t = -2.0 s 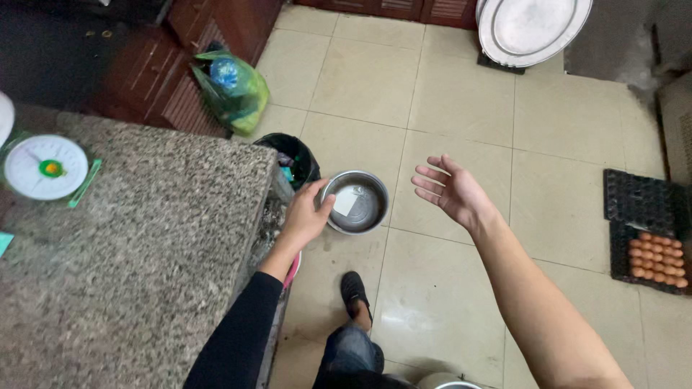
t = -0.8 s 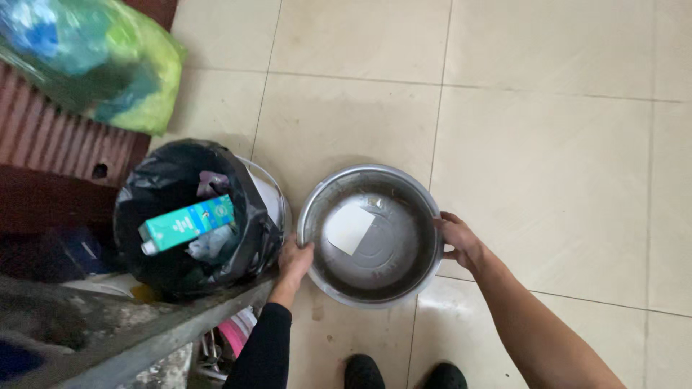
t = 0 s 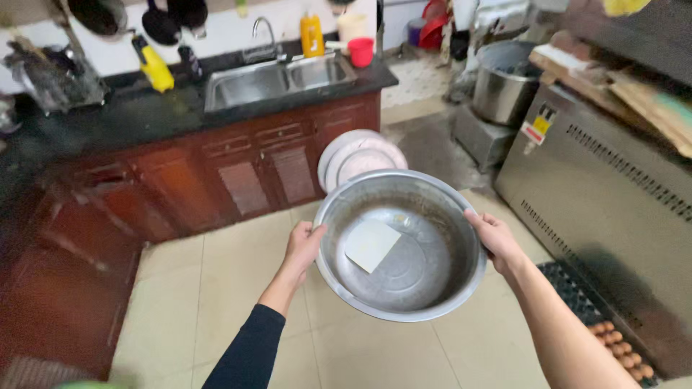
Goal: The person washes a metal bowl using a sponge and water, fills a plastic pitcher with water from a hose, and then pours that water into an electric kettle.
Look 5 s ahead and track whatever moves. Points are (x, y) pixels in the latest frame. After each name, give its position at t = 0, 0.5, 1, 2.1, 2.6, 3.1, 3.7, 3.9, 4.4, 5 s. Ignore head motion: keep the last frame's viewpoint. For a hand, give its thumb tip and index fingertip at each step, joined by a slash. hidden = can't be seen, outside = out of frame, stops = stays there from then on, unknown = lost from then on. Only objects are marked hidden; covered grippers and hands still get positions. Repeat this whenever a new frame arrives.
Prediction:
large stainless steel bowl: (400, 244) (469, 107) (488, 31) outside outside outside (408, 0) (405, 17) (395, 52) (394, 51)
white plastic dough scraper: (372, 245) (453, 108) (475, 32) outside outside outside outside (399, 17) (390, 51) (389, 47)
left hand: (325, 225)/(323, 232) (414, 95)/(402, 87) (446, 25)/(435, 22) outside outside outside outside/(390, 0) (395, 18)/(389, 18) (384, 53)/(379, 53) (392, 20)/(391, 22)
right hand: (468, 213)/(469, 227) (534, 83)/(536, 99) (539, 10)/(537, 23) outside outside outside outside/(420, 3) (415, 15)/(418, 18) (403, 48)/(405, 51) (389, 9)/(390, 7)

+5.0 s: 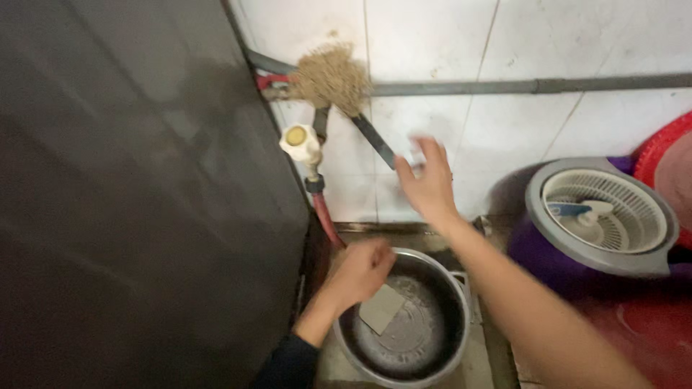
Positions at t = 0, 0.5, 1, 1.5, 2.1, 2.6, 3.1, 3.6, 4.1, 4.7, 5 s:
white plastic dough scraper: (381, 308) (381, 308) (381, 308) (381, 308) (381, 308) (381, 308) (381, 308) (381, 308) (381, 308) (379, 300) (378, 292)
tan mesh scrubbing sponge: (331, 78) (341, 68) (398, 212) (337, 275) (363, 264) (357, 253) (355, 278) (358, 271) (361, 264) (366, 281) (362, 287)
left hand: (390, 255)/(387, 254) (343, 175)/(345, 163) (406, 227)/(386, 220) (325, 240)/(329, 251) (346, 250)/(348, 244) (349, 250)/(352, 249) (352, 251)/(349, 250) (350, 243)/(349, 251) (371, 255)/(363, 247) (370, 266)/(360, 263) (364, 268)/(364, 270)
right hand: (400, 161)/(414, 141) (356, 71)/(366, 56) (390, 234)/(375, 248) (290, 165)/(316, 130) (299, 155)/(306, 135) (370, 237)/(359, 237) (355, 252)/(343, 257) (367, 249)/(343, 259) (376, 243)/(364, 256) (382, 320)/(398, 289) (376, 290)/(382, 280)

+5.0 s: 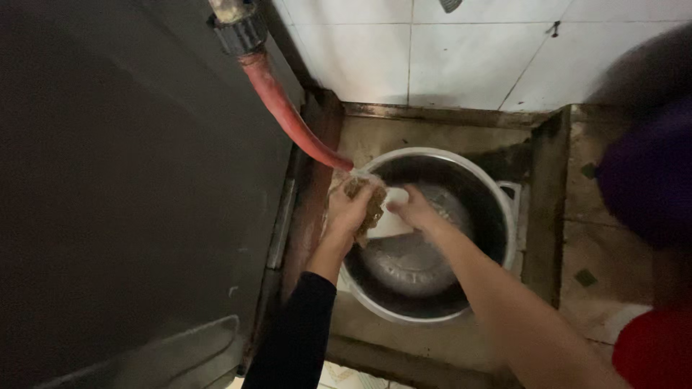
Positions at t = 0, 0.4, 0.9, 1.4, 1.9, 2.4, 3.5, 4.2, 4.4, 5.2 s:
white plastic dough scraper: (389, 214) (390, 187) (393, 191) (379, 165) (391, 194) (375, 165) (383, 192) (388, 185) (363, 182) (382, 188)
tan mesh scrubbing sponge: (369, 205) (377, 171) (374, 173) (403, 184) (355, 168) (394, 180) (368, 169) (369, 168) (400, 197) (366, 190)
left hand: (372, 184)/(373, 184) (364, 145)/(368, 128) (398, 174)/(393, 153) (404, 166)/(397, 143) (344, 127)/(351, 136) (417, 171)/(403, 145) (391, 163)/(383, 141) (393, 161)/(384, 140) (417, 192)/(420, 167) (378, 168)/(376, 151)
right hand: (389, 205)/(399, 190) (396, 177)/(380, 165) (400, 152)/(369, 153) (418, 143)/(377, 133) (421, 156)/(381, 154) (417, 150)/(375, 152) (395, 153)/(360, 151) (397, 150)/(370, 144) (407, 168)/(383, 153) (397, 143)/(364, 151)

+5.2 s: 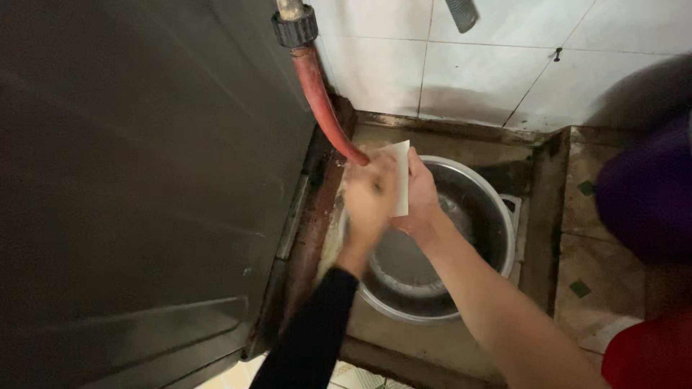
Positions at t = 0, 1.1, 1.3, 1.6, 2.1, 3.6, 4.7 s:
white plastic dough scraper: (395, 178) (391, 162) (368, 170) (364, 192) (393, 172) outside hidden
tan mesh scrubbing sponge: (377, 184) (356, 189) (355, 215) (338, 213) (375, 193) (447, 221) (392, 186)
left hand: (390, 164)/(389, 149) (364, 175)/(363, 178) (365, 203)/(361, 210) (350, 200)/(345, 204) (373, 158)/(374, 155) (471, 189)/(461, 192) (398, 167)/(378, 148)
right hand: (409, 143)/(377, 149) (413, 138)/(400, 136) (382, 147)/(387, 156) (356, 181)/(353, 172) (411, 152)/(408, 144) outside outside

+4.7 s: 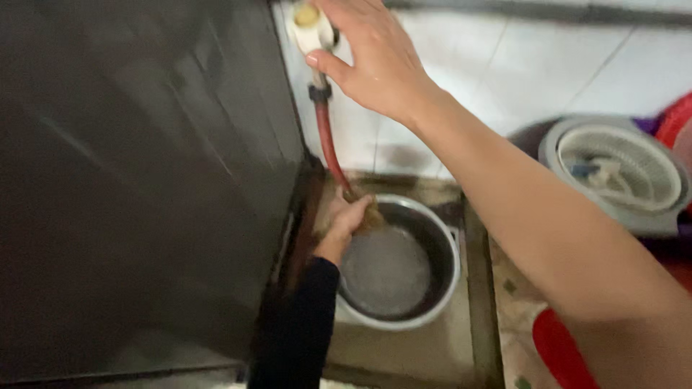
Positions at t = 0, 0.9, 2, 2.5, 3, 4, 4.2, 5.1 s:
large stainless steel bowl: (391, 261) (376, 270) stops
tan mesh scrubbing sponge: (367, 216) (381, 298) (385, 295) (374, 302) (380, 282) (395, 288) (359, 252) (386, 310)
left hand: (371, 199)/(353, 189) (385, 313)/(398, 298) (395, 317)/(397, 289) (382, 318)/(381, 296) (377, 279)/(377, 273) (400, 306)/(400, 288) (359, 263)/(359, 259) (405, 323)/(403, 314)
right hand: (312, 67)/(317, 6) (428, 248)/(432, 247) (424, 245)/(428, 249) stops

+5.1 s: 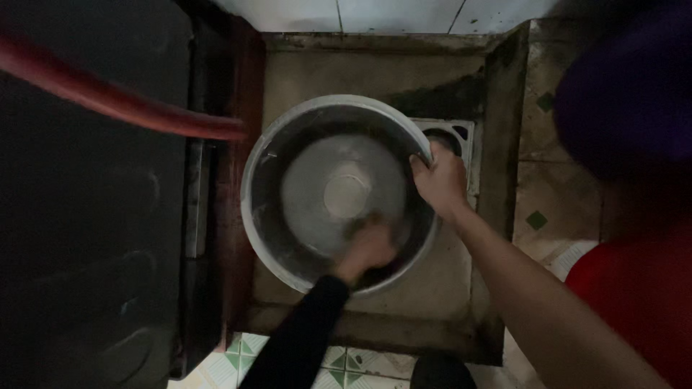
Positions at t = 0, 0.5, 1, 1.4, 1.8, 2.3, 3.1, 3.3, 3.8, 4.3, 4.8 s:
large stainless steel bowl: (339, 194) (341, 195) (341, 192) (340, 190) (342, 188) (341, 184) (343, 181) (339, 186) (325, 188) (321, 182) (329, 180)
tan mesh scrubbing sponge: (365, 229) (328, 260) (413, 239) (414, 233) (363, 272) (418, 221) (403, 252) (297, 271) (286, 184) (382, 223) (290, 225)
left hand: (388, 245)/(386, 230) (351, 265)/(336, 263) (421, 244)/(418, 236) (424, 258)/(415, 222) (373, 286)/(388, 266) (433, 236)/(421, 221) (409, 263)/(409, 240) (310, 286)/(316, 267) (291, 218)/(291, 193) (393, 218)/(393, 212) (305, 241)/(303, 228)
right hand: (414, 156)/(417, 155) (414, 160)/(419, 154) (414, 161)/(423, 155) (412, 158)/(420, 151) (414, 164)/(423, 160) (413, 159)/(421, 153) (419, 173)/(428, 168) (417, 170)/(421, 160) (408, 167)/(408, 166) (403, 162)/(406, 165) (410, 158)/(412, 157)

